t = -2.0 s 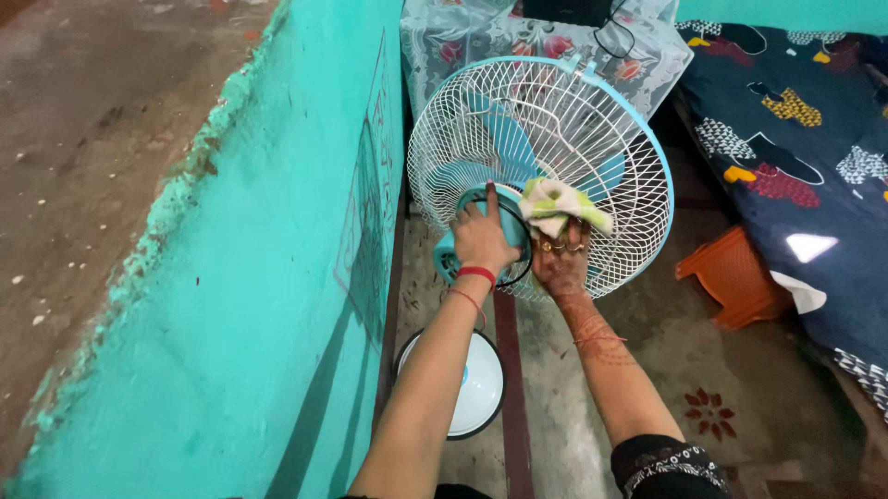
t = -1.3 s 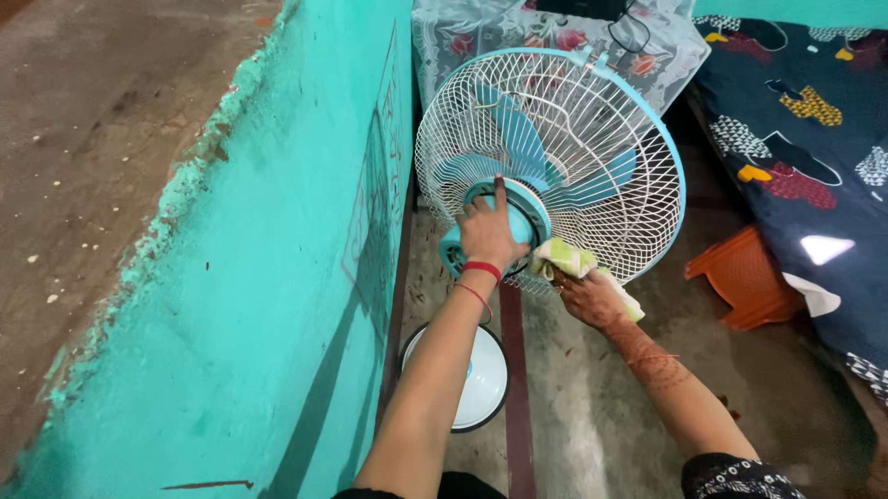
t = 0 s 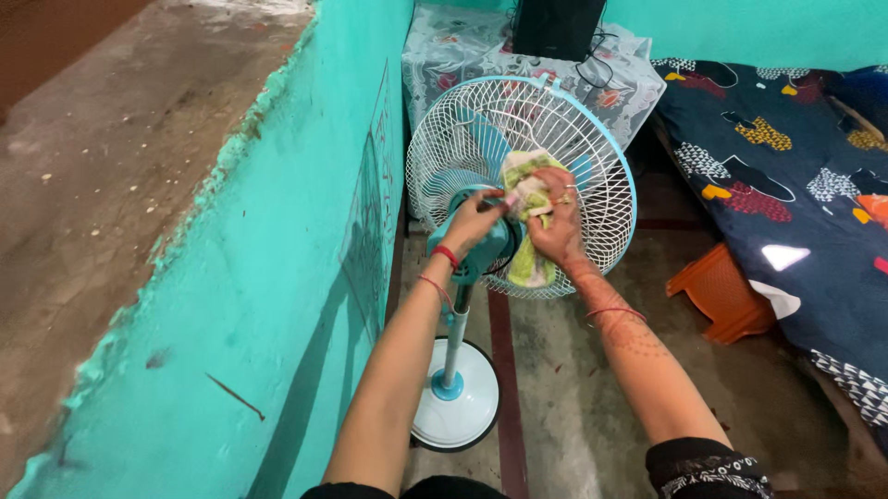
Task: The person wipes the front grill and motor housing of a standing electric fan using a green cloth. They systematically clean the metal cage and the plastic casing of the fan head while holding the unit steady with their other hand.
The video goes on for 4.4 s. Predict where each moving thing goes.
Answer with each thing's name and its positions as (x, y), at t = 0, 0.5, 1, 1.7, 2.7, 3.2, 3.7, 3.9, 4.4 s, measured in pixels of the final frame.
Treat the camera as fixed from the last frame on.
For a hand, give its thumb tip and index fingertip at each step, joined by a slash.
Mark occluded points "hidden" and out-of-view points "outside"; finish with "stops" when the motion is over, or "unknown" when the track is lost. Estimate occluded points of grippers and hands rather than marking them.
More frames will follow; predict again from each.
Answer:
green and white cloth: (530, 211) (501, 234) (551, 217) (511, 247) (531, 212) (521, 214) (519, 211) (521, 213) (517, 230)
left hand: (511, 199)/(501, 193) (509, 179)/(503, 181) (528, 261)/(517, 216) (525, 190)/(519, 187) (504, 245)/(457, 188) (499, 234)/(472, 181) (498, 237)/(469, 180) (496, 238)/(466, 178) (490, 241)/(462, 179)
right hand: (536, 211)/(537, 172) (535, 221)/(534, 196) (596, 159)/(563, 159) (503, 243)/(518, 173) (509, 203)/(490, 178) (495, 203)/(481, 180) (502, 213)/(489, 187) (508, 219)/(493, 188) (508, 235)/(504, 205)

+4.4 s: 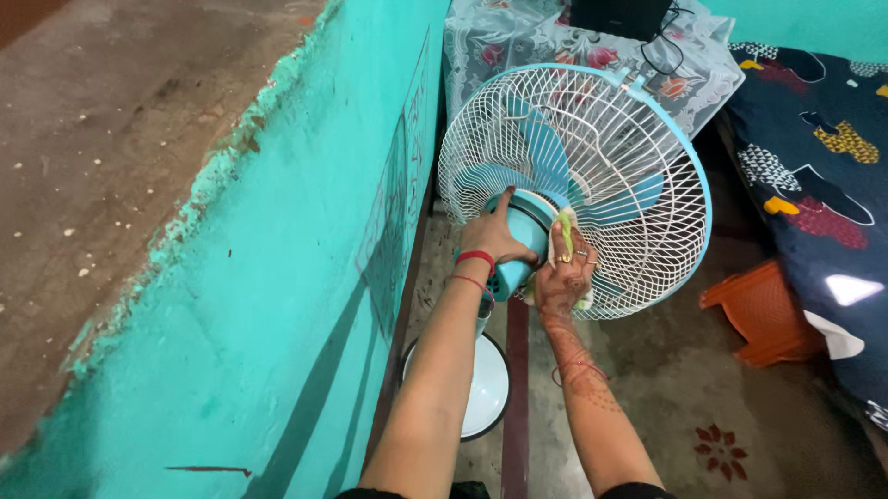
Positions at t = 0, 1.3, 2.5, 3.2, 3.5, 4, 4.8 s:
green and white cloth: (566, 252) (572, 236) (575, 222) (547, 321) (493, 306) (507, 307) (557, 292)
left hand: (533, 261)/(507, 183) (543, 254)/(482, 195) (542, 256)/(473, 193) (526, 235)/(515, 199) (536, 267)/(509, 193) (534, 271)/(507, 204) (531, 273)/(513, 205)
right hand: (555, 256)/(556, 222) (545, 231)/(530, 203) (496, 205)/(504, 201) (571, 298)/(576, 283) (528, 275)/(522, 266) (531, 266)/(519, 256) (575, 263)/(580, 250)

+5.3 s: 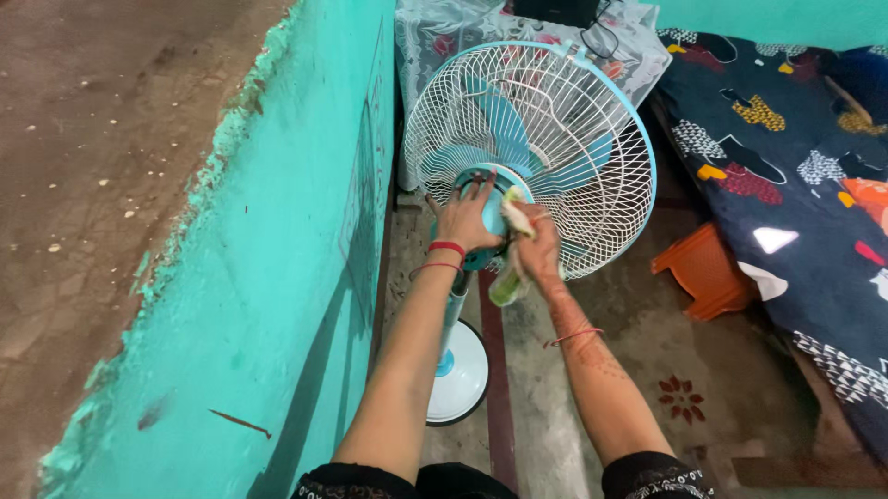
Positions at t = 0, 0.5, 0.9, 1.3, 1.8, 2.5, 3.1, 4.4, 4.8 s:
green and white cloth: (513, 247) (511, 263) (520, 232) (516, 228) (515, 225) (510, 248) (511, 205) (506, 207) (493, 235)
black power cord: (481, 175) (453, 199) (461, 299) stops
left hand: (502, 242)/(495, 173) (487, 204)/(467, 214) (485, 218)/(453, 187) (486, 224)/(459, 191) (476, 210)/(461, 187) (458, 198)/(457, 192) (462, 186)/(456, 200) (457, 186)/(457, 192) (459, 170)/(459, 177)
right hand: (526, 223)/(517, 200) (517, 243)/(512, 217) (525, 214)/(526, 184) (509, 217)/(501, 187) (509, 222)/(499, 188) (507, 241)/(482, 213) (481, 202)/(484, 166) (489, 214)/(480, 190) (494, 248)/(482, 229)

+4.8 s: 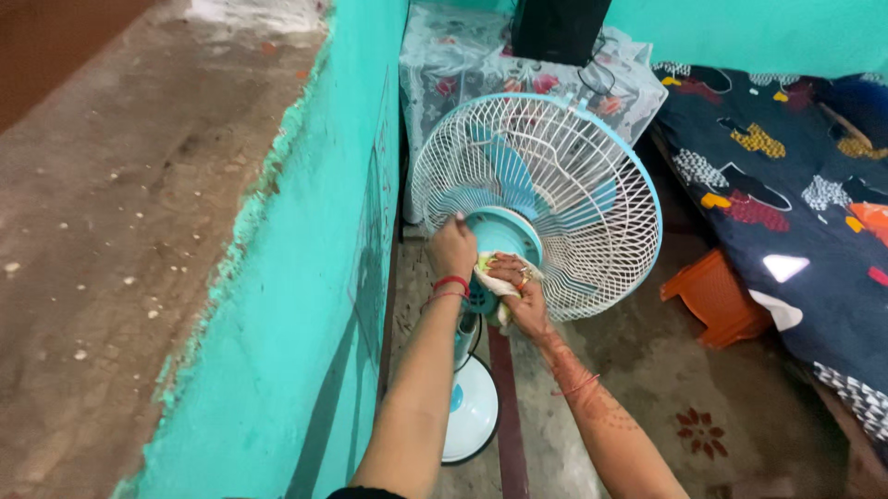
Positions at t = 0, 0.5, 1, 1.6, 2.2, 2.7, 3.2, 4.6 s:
green and white cloth: (499, 281) (517, 273) (510, 282) (485, 319) (441, 246) (481, 231) (473, 231) (449, 248)
left hand: (464, 217)/(463, 222) (504, 236)/(470, 230) (503, 237)/(471, 232) (472, 231)/(458, 210) (437, 204)/(403, 193) (486, 207)/(474, 224) (497, 223)/(481, 235) (452, 233)/(472, 241)
right hand: (501, 294)/(488, 276) (508, 268)/(532, 246) (495, 277)/(514, 253) (494, 314)/(487, 291) (493, 239)/(477, 217) (499, 250)/(499, 231) (494, 252)/(497, 234) (494, 252)/(496, 238)

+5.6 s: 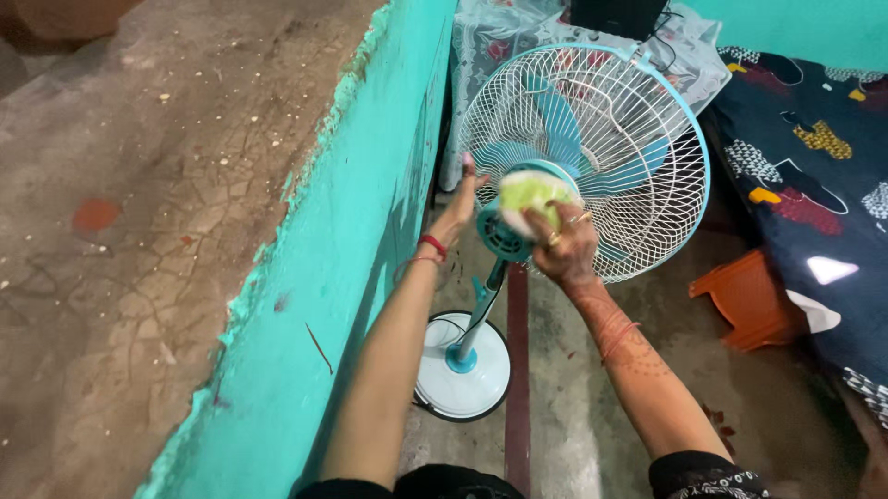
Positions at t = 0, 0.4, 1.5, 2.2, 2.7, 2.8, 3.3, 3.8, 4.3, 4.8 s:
green and white cloth: (534, 202) (546, 246) (567, 223) (550, 231) (621, 181) (642, 154) (596, 185) (599, 185) (588, 182) (647, 174)
blue and white pedestal fan: (555, 187) (552, 195) (551, 194) (548, 189) (546, 187) (542, 182) (535, 183) (537, 186) (534, 187) (529, 184)
left hand: (466, 159)/(474, 162) (522, 205)/(501, 193) (522, 180)/(508, 209) (525, 174)/(504, 184) (563, 177)/(543, 143) (565, 185)/(548, 149) (553, 199)/(545, 167) (556, 203)/(546, 170) (544, 204)/(547, 159) (546, 204)/(543, 158)
right hand: (538, 234)/(524, 204) (500, 273)/(488, 252) (527, 222)/(530, 188) (523, 229)/(535, 206) (602, 186)/(603, 155) (597, 164)/(607, 122) (551, 198)/(551, 164) (566, 203)/(553, 170) (570, 216)/(555, 195) (621, 180)/(608, 148)

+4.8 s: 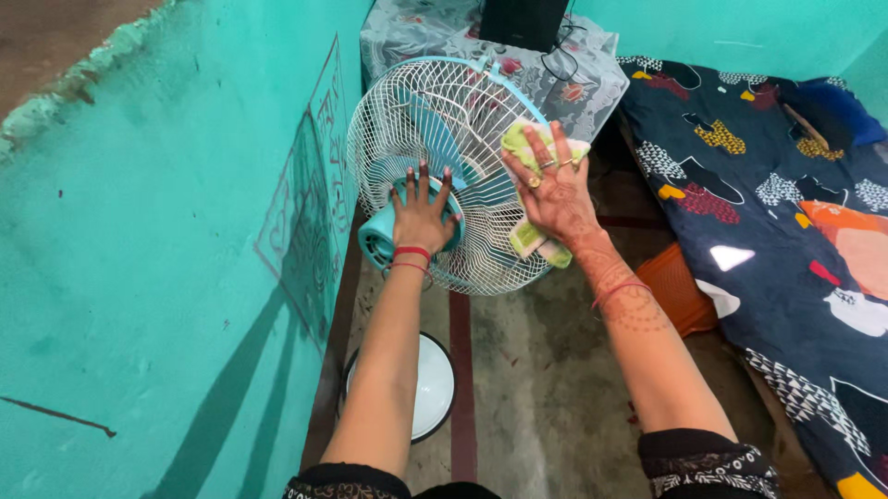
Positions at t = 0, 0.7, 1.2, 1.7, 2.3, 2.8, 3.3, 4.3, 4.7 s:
green and white cloth: (542, 180) (530, 180) (523, 183) (560, 211) (560, 221) (575, 233) (547, 239) (559, 244) (553, 251)
blue and white pedestal fan: (437, 198) (448, 197) (443, 190) (469, 194) (466, 193) (473, 190) (468, 183) (476, 164) (475, 166)
left hand: (457, 217)/(447, 170) (464, 217)/(452, 172) (462, 205)/(441, 161) (511, 170)/(493, 129) (543, 161)/(538, 126) (531, 143)/(519, 119) (515, 149)/(493, 121) (492, 141)/(473, 109) (486, 169)/(460, 138)
right hand: (519, 188)/(501, 157) (504, 208)/(479, 179) (508, 216)/(481, 199) (551, 211)/(534, 197) (545, 208)/(536, 193) (564, 200)/(543, 200) (551, 181)/(548, 191) (538, 196)/(534, 207) (534, 197)/(531, 208)

